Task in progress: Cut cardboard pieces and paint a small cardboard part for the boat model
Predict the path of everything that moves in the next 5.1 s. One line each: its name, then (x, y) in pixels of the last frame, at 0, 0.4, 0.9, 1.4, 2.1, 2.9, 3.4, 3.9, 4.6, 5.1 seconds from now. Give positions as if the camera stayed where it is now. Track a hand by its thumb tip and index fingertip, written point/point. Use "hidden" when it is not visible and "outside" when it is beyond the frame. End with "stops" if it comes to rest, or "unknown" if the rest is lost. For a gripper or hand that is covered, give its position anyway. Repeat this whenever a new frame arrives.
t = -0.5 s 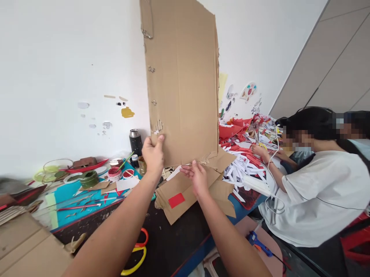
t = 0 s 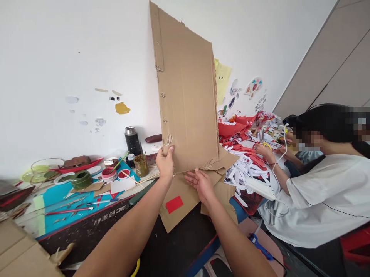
large cardboard sheet: (188, 96) (186, 97) (180, 105) (173, 104) stops
small creased cardboard piece with a torn corner: (17, 254) (17, 254) (17, 254) (17, 254) (17, 254) (17, 254) outside outside outside (65, 250)
small torn cardboard scrap: (62, 253) (62, 253) (62, 253) (62, 253) (62, 253) (62, 253) (59, 267) (62, 241) outside (97, 257)
left hand: (172, 146)/(170, 146) (172, 151)/(168, 151) (171, 150)/(167, 148) (169, 150)/(162, 146) (57, 208)/(73, 185) (59, 264)/(64, 268) (46, 273)/(62, 272) outside outside (30, 257)/(53, 246)
right hand: (194, 165)/(194, 171) (184, 180)/(181, 182) (164, 194)/(159, 195) (164, 194)/(159, 196) (126, 224)/(126, 226) (120, 251)/(124, 255) outside/(50, 276) (38, 255)/(47, 258) outside (79, 268)/(91, 268)

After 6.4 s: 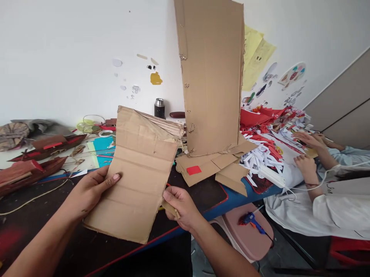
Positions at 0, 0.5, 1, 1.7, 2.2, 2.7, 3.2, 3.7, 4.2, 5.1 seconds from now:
small creased cardboard piece with a torn corner: (139, 175) (121, 163) (132, 174) (136, 177) (129, 173) (141, 179) (147, 190) (145, 189) (137, 202) (140, 194)
small torn cardboard scrap: (171, 209) (217, 265) hidden hidden hidden hidden hidden hidden hidden hidden
left hand: (126, 180)/(125, 171) (112, 172)/(111, 163) (122, 179)/(123, 169) (128, 179)/(127, 173) (116, 168)/(119, 166) (121, 178)/(123, 175) (128, 191)/(129, 192) (122, 188)/(124, 178) (139, 150)/(135, 154) (105, 132)/(98, 138)
right hand: (163, 191)/(165, 200) (195, 257)/(197, 258) (167, 202)/(166, 204) (165, 186)/(167, 200) unknown

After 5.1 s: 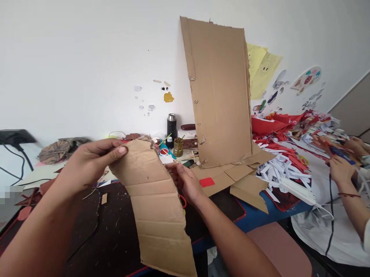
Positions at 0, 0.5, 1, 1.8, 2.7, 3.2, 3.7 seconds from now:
small creased cardboard piece with a torn corner: (157, 204) (131, 194) (140, 199) (148, 197) (154, 193) (150, 199) (146, 203)
left hand: (131, 148)/(124, 153) (118, 127)/(116, 137) unknown
right hand: (177, 162)/(164, 170) (153, 184)/(138, 198) (168, 173)/(167, 176) (171, 175)/(169, 179) (175, 173)/(170, 176) (172, 177)/(168, 182) (170, 179)/(164, 183)

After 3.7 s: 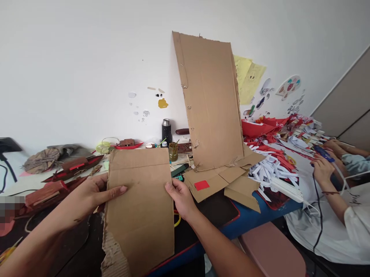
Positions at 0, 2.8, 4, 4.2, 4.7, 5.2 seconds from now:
small creased cardboard piece with a torn corner: (140, 208) (81, 171) (112, 171) (101, 168) (110, 164) (114, 163)
scissors with red and yellow handles: (177, 219) (159, 212) (162, 227) (170, 207) (175, 200) (176, 200)
left hand: (132, 183)/(132, 181) (52, 182)/(45, 182) (93, 184)/(90, 187) (86, 187)/(80, 190) (95, 190)/(88, 191) (100, 189)/(93, 190)
right hand: (165, 183)/(159, 187) (164, 220)/(159, 211) (161, 236)/(158, 225) (165, 209)/(169, 211) (176, 192)/(166, 191) (179, 183)/(163, 189)

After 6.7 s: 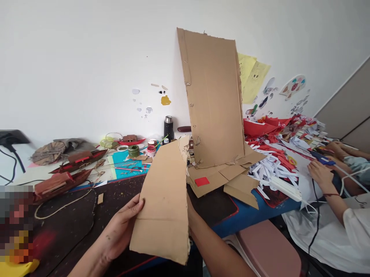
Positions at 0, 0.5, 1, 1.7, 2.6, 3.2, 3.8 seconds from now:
small creased cardboard piece with a torn corner: (165, 200) (151, 191) (157, 187) (128, 171) (126, 177) (127, 179) (129, 180)
scissors with red and yellow handles: hidden (169, 199) (172, 196) (176, 193) (165, 189) stops
left hand: (148, 200)/(150, 192) (144, 204)/(147, 193) (141, 198)/(142, 186) (118, 195)/(110, 194) (119, 206)/(113, 207) (118, 204)/(114, 203) (119, 206)/(118, 209)
right hand: (167, 182)/(164, 191) (167, 187)/(156, 192) unknown

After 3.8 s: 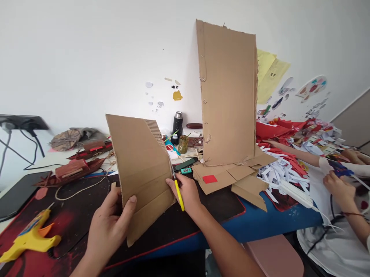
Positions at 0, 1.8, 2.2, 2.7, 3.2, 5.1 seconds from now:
small creased cardboard piece with a torn corner: (142, 172) (154, 174) (150, 161) (154, 156) (155, 156) (161, 155)
scissors with red and yellow handles: (176, 185) (233, 246) (185, 207) (167, 196) (168, 191) hidden
left hand: (135, 195)/(132, 198) (141, 180)/(139, 179) (136, 167)/(134, 166) (138, 157)/(137, 155) (141, 159)/(140, 157) (139, 166)/(137, 173)
right hand: (166, 179)/(171, 187) (225, 247)/(216, 243) (177, 212)/(180, 210) (165, 183)/(162, 183) (177, 140)/(168, 146) (177, 148)/(175, 152)

